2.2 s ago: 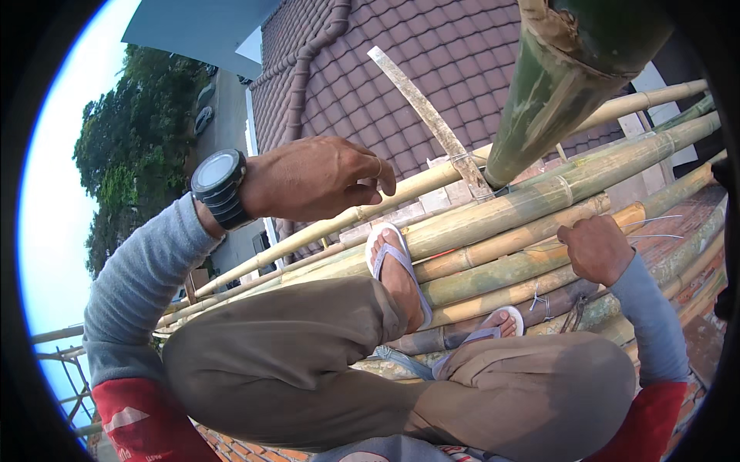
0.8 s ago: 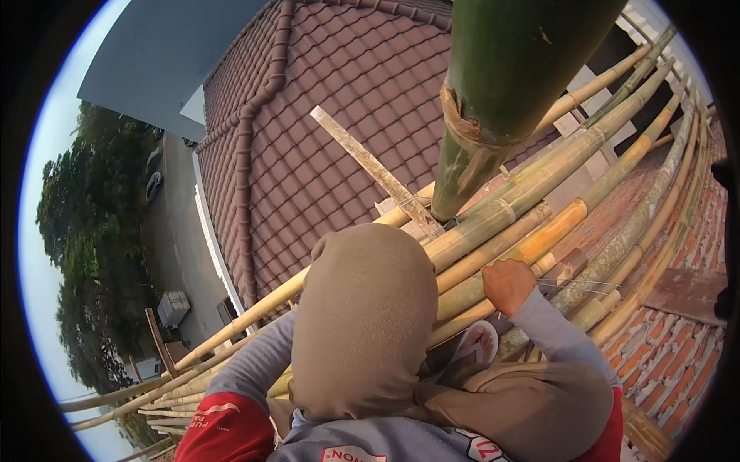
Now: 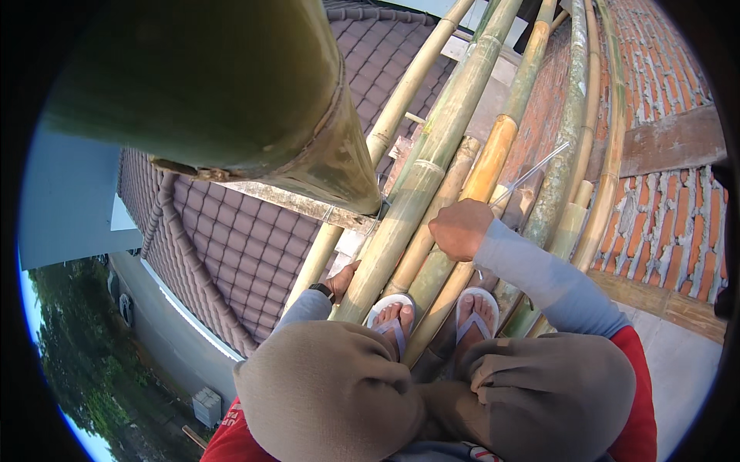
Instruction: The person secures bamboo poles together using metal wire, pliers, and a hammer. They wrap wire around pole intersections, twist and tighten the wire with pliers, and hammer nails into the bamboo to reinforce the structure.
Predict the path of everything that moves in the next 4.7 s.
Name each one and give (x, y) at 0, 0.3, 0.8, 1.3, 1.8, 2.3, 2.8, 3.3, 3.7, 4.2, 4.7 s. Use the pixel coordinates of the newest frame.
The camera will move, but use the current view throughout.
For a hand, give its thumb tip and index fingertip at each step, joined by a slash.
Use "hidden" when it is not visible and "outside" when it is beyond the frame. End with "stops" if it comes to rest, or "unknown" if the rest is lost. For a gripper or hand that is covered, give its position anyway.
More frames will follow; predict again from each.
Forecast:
short metal tie wire: (515, 185) (498, 184) (512, 255) hidden hidden hidden hidden hidden hidden hidden hidden
left hand: (371, 347)/(415, 343) (385, 308)/(425, 320) (453, 369)/(452, 359) (463, 364)/(465, 368) (463, 350)/(469, 348) (460, 327)/(468, 322) (454, 313)/(464, 306) (406, 259)/(410, 257) (397, 253)/(401, 254) (356, 237)/(363, 243) (409, 255)/(412, 224)
right hand: (451, 241)/(451, 241) (443, 248)/(442, 248) (445, 279)/(445, 277) (424, 288)/(424, 282) (407, 297)/(408, 297) (408, 294)/(410, 280) (404, 307)/(403, 301) (403, 297)/(405, 298) (405, 296)/(406, 297) (410, 299)/(412, 299) (418, 288)/(418, 288)

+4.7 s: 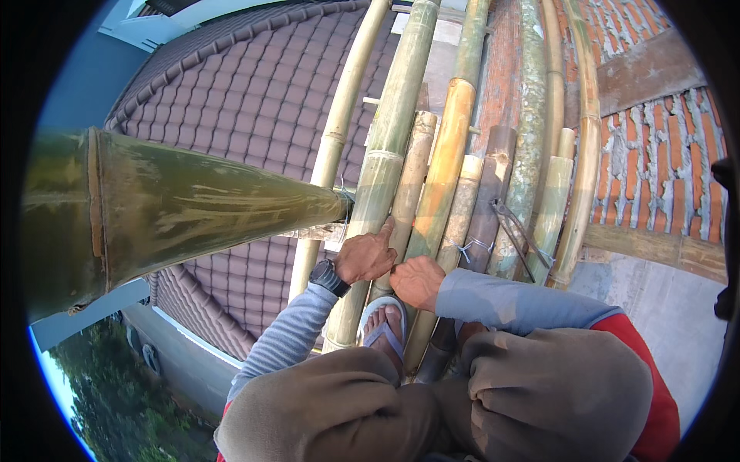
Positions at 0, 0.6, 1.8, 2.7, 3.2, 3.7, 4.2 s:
right hand: (405, 285)/(406, 284) (403, 290)/(403, 283) (405, 277)/(407, 271) stops

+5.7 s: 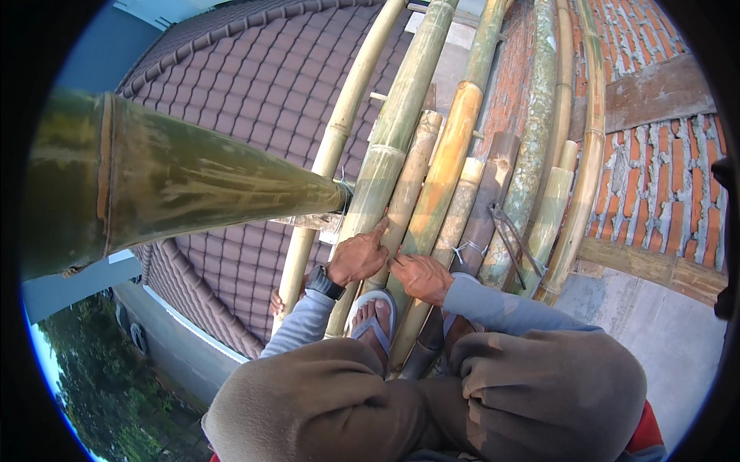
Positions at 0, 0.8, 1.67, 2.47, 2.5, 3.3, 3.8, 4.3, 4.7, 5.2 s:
short metal tie wire: hidden hidden (395, 235) (389, 229) (390, 229) (400, 236) (397, 214) hidden hidden hidden
dark metal pliers: (510, 239) (510, 239) (510, 239) (510, 239) (510, 239) (510, 239) (510, 239) (510, 239) (495, 214) (483, 210)
left hand: (381, 248)/(380, 218) (385, 223)/(386, 213) (393, 234)/(390, 225) (393, 234)/(388, 229) (392, 232)/(388, 228) (401, 218)/(400, 212) (390, 206)/(395, 191) (373, 258)/(372, 237) (398, 251)/(387, 225) (415, 234)/(404, 216)
right hand: (402, 275)/(393, 265) (404, 249)/(403, 243) (400, 254)/(404, 246) (404, 237)/(404, 230) (404, 237)/(405, 230) (401, 248)/(404, 244) (403, 243)/(400, 231) (391, 231)/(403, 227) (491, 223)/(501, 205) (541, 222)/(546, 212)

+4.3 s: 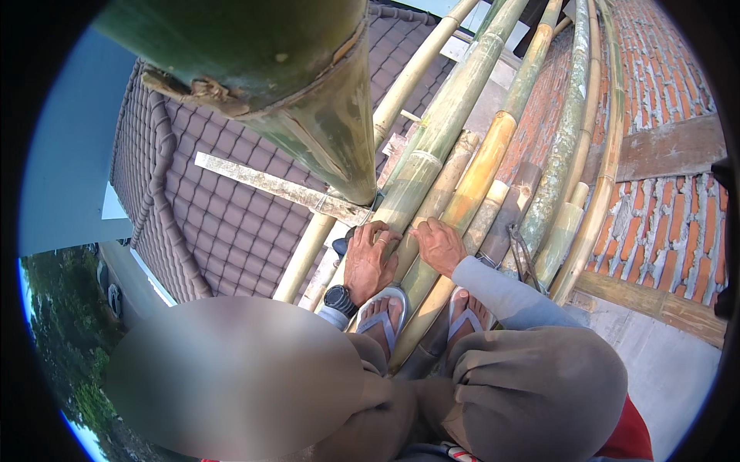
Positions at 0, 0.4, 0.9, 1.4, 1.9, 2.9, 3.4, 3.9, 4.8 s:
dark metal pliers: (520, 252) (513, 234) (506, 227) (498, 219) (447, 216) (448, 221) (467, 265) (478, 237) (484, 177)
left hand: (393, 256)/(398, 235) (417, 255)/(412, 228) (435, 241)/(427, 222) (432, 246)/(423, 226) (430, 247)/(423, 229) (429, 247)/(420, 227) (469, 269)/(462, 228) (494, 255)/(491, 223) (480, 186)/(481, 181)
right hand: (414, 234)/(425, 233) (505, 243)/(516, 228) (547, 251)/(553, 242) (537, 228)/(528, 219) (469, 224)/(470, 213) (479, 227)/(481, 202) (467, 272)/(498, 271) (521, 256)/(517, 240) (499, 169)/(484, 156)

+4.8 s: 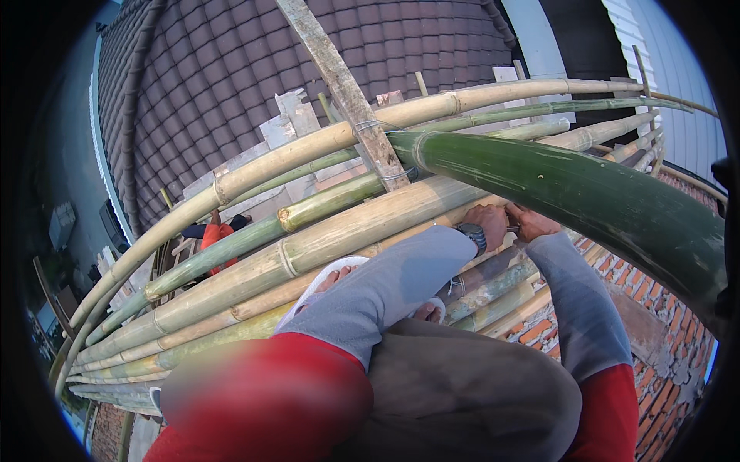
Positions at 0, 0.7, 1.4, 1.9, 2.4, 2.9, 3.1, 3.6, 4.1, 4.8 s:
dark metal pliers: (510, 226) (467, 282) (491, 268) (491, 233) (474, 247) (390, 182) (272, 284) (223, 382) (261, 366) (248, 446)
orange-handled hammer: hidden hidden hidden hidden (186, 405) (186, 405) (186, 405) (186, 405) (186, 405) (188, 421)
left hand: (497, 227)/(497, 222) (470, 297)/(479, 290) (403, 259)/(413, 235) (472, 258)/(481, 233) (343, 233)/(350, 216) (191, 407)/(175, 380) (228, 457)/(200, 422) (213, 379)/(230, 360) (273, 366)/(270, 373) (251, 445)/(247, 444)
right hand: (516, 225)/(514, 207) (465, 312)/(462, 321) (518, 307)/(506, 284) (488, 269)/(494, 229) (503, 261)/(500, 246) (456, 232)/(455, 223) (352, 311)/(347, 290) (298, 385)/(246, 366) (198, 390)/(172, 374) (186, 412)/(179, 392)

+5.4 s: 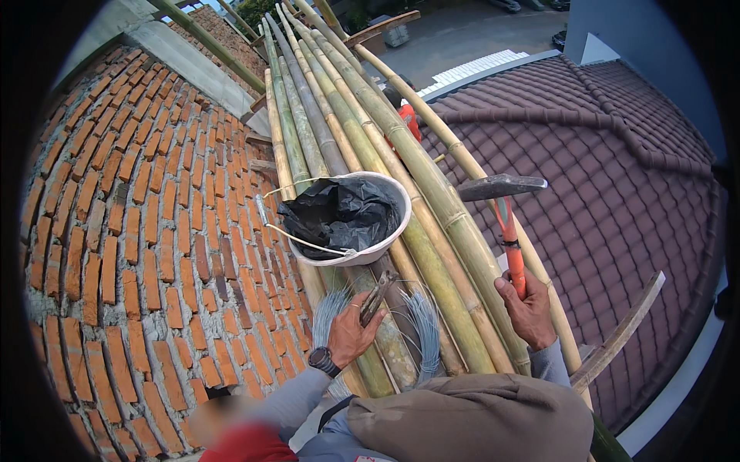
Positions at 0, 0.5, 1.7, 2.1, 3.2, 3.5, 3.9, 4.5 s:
orange-handled hammer: (509, 233) (517, 223) (574, 226) (620, 266) (591, 378) (590, 379) (589, 375) (603, 395)
black plastic bag: (339, 217) (351, 214) (341, 214) (342, 212) (345, 209) (352, 211) (357, 212) (394, 246)
left hand: (383, 306)/(368, 284) (315, 222)/(312, 219) (339, 209)/(332, 205) (332, 206)/(332, 197) (348, 216)/(346, 207) (332, 213)/(333, 204) (333, 198)/(330, 195) (397, 231)/(385, 228)
right hand: (494, 279)/(501, 285) (511, 272)/(520, 274) (567, 278)/(566, 282) (605, 322)/(604, 323) (575, 420)/(580, 414) (573, 421)/(579, 409) (578, 414)/(579, 407) (580, 406)/(584, 407)

